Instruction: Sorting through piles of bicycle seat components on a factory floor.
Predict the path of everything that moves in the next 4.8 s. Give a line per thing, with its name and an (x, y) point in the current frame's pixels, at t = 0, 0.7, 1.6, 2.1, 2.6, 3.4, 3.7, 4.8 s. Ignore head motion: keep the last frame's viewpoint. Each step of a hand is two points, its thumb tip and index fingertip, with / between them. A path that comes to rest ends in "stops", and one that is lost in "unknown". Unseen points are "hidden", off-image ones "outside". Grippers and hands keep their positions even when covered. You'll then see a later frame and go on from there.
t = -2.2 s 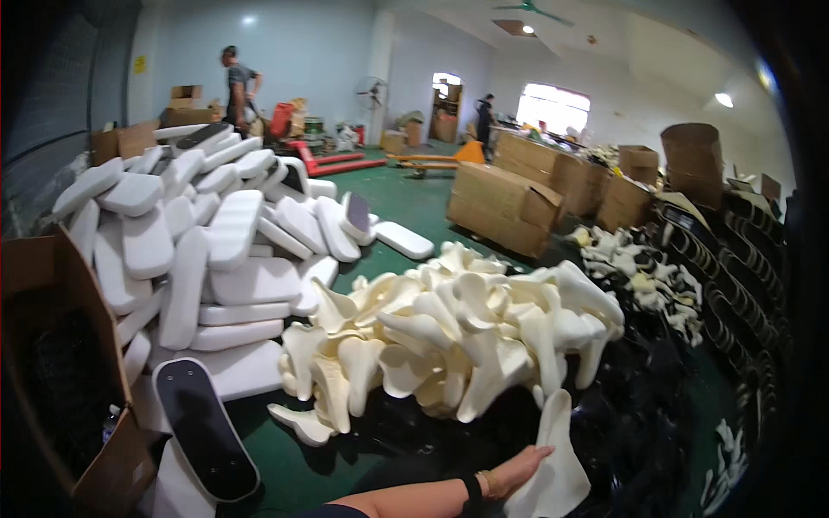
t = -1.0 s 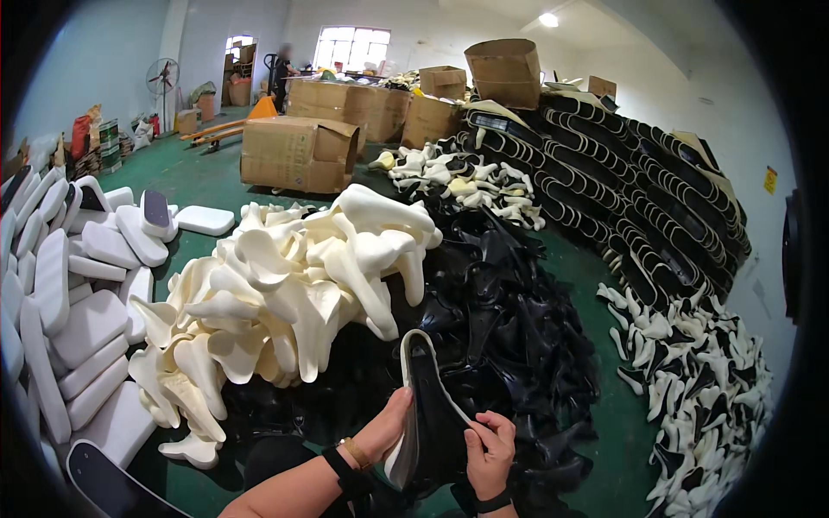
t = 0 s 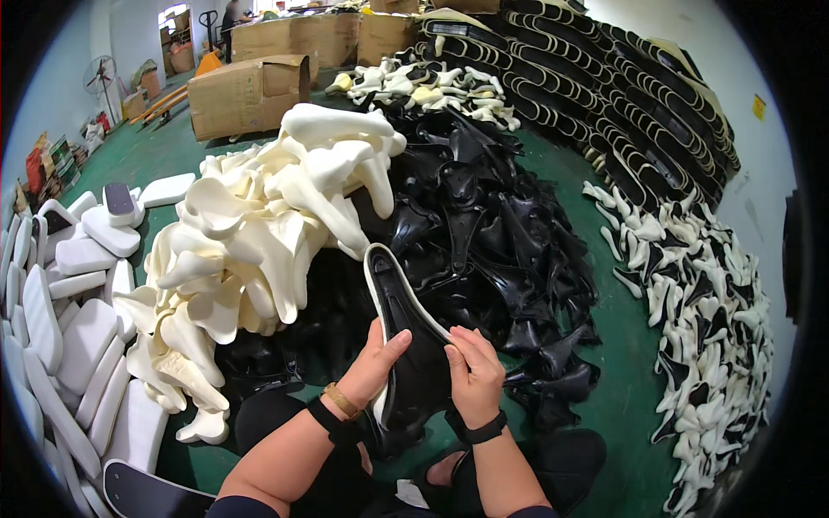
left hand: (407, 329)/(405, 315) (390, 331)/(398, 327) (385, 327)/(391, 318) (384, 321)/(388, 309) (386, 317)/(392, 314) (384, 333)/(392, 322) (377, 339)/(386, 325) (375, 335)/(385, 322)
right hand: (452, 345)/(453, 337) (452, 357)/(469, 324) (465, 366)/(479, 362) (461, 359)/(459, 367) (462, 361)/(463, 375) (460, 365)/(463, 376) (458, 365)/(464, 377) (430, 389)/(447, 353)

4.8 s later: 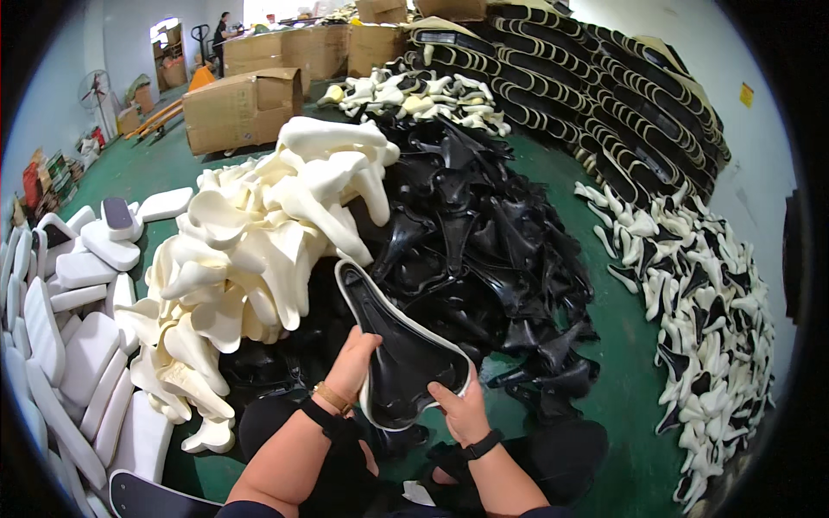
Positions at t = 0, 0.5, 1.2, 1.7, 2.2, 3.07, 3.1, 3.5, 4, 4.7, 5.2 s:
white foam bicycle saddle with black plastic base: (403, 355) (418, 388) hidden hidden hidden hidden hidden hidden hidden hidden hidden
left hand: (377, 337)/(387, 323) (363, 310)/(366, 302) (379, 336)/(377, 324) (308, 353)/(308, 342) (306, 383)/(303, 375) (294, 388)/(287, 382) (293, 389)/(286, 382) (304, 409)/(288, 393) (382, 368)/(374, 357) (396, 368)/(389, 349) (386, 372)/(379, 352)
right hand: (432, 386)/(447, 351) (454, 413)/(464, 378) (728, 378)/(725, 371) (576, 416)/(578, 403) (576, 417)/(574, 405) (620, 417)/(613, 387) (637, 424)/(627, 393) unknown

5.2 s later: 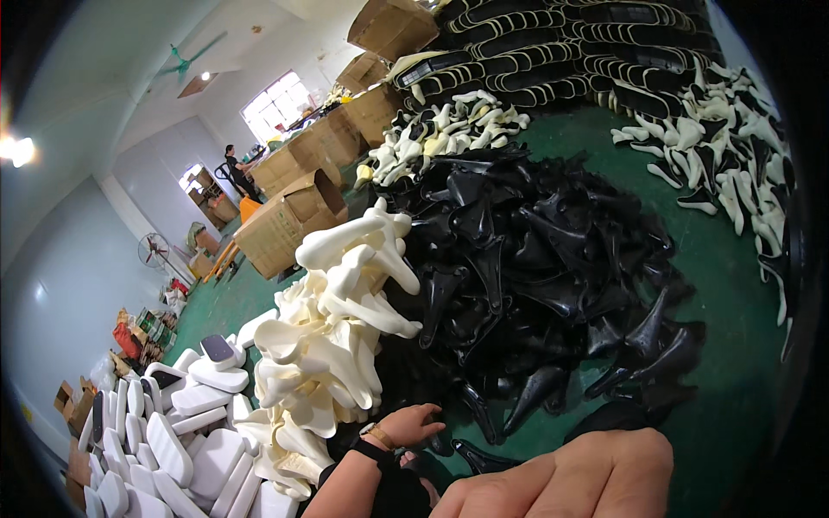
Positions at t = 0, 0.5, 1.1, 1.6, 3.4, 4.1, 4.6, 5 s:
left hand: (441, 427)/(438, 409) (444, 425)/(439, 409) (447, 426)/(440, 410) (447, 426)/(441, 411) (453, 422)/(447, 406) (457, 422)/(455, 407) (491, 420)/(493, 408) (491, 399)/(490, 394)

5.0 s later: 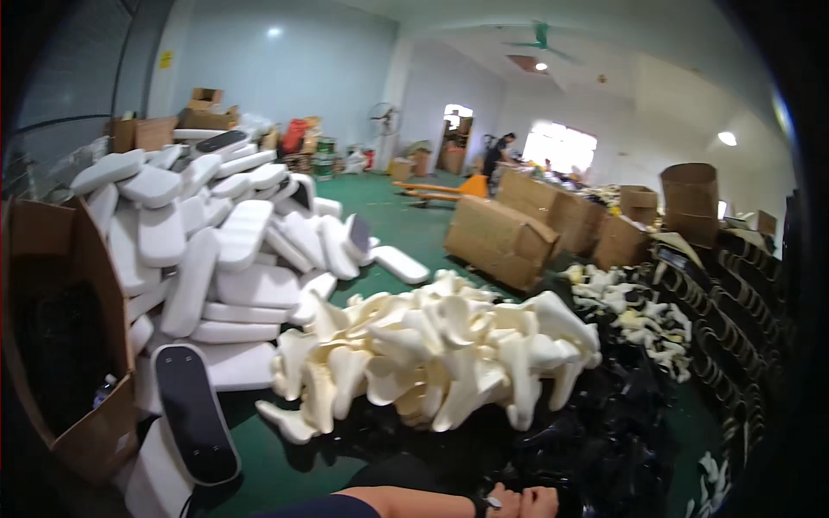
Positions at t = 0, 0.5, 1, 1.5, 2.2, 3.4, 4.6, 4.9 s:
left hand: (510, 517)/(509, 514) outside/(521, 514) outside/(519, 506) (511, 515)/(515, 501) (507, 514)/(516, 496) (514, 503)/(539, 472) (508, 505)/(525, 484) (510, 502)/(525, 482)

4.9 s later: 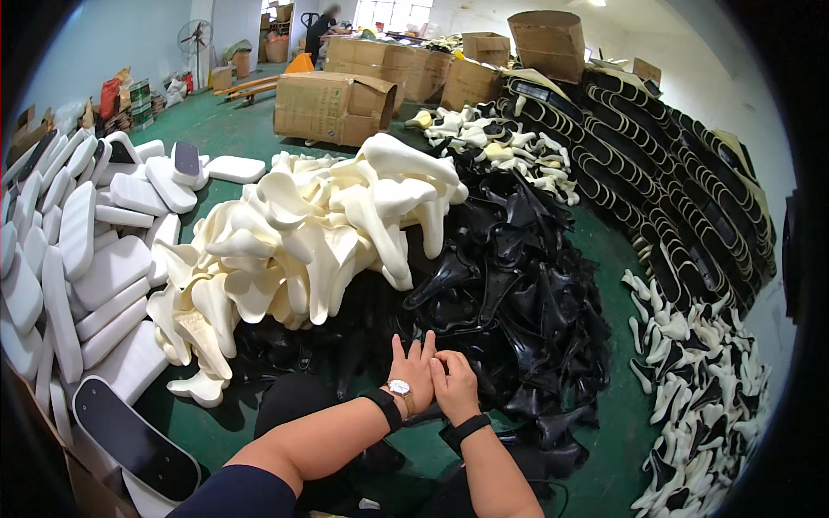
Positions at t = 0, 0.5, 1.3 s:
left hand: (432, 378)/(436, 349) (439, 369)/(450, 331) (440, 371)/(454, 334)
right hand: (434, 361)/(440, 359) (440, 358)/(452, 338) (445, 358)/(453, 350)

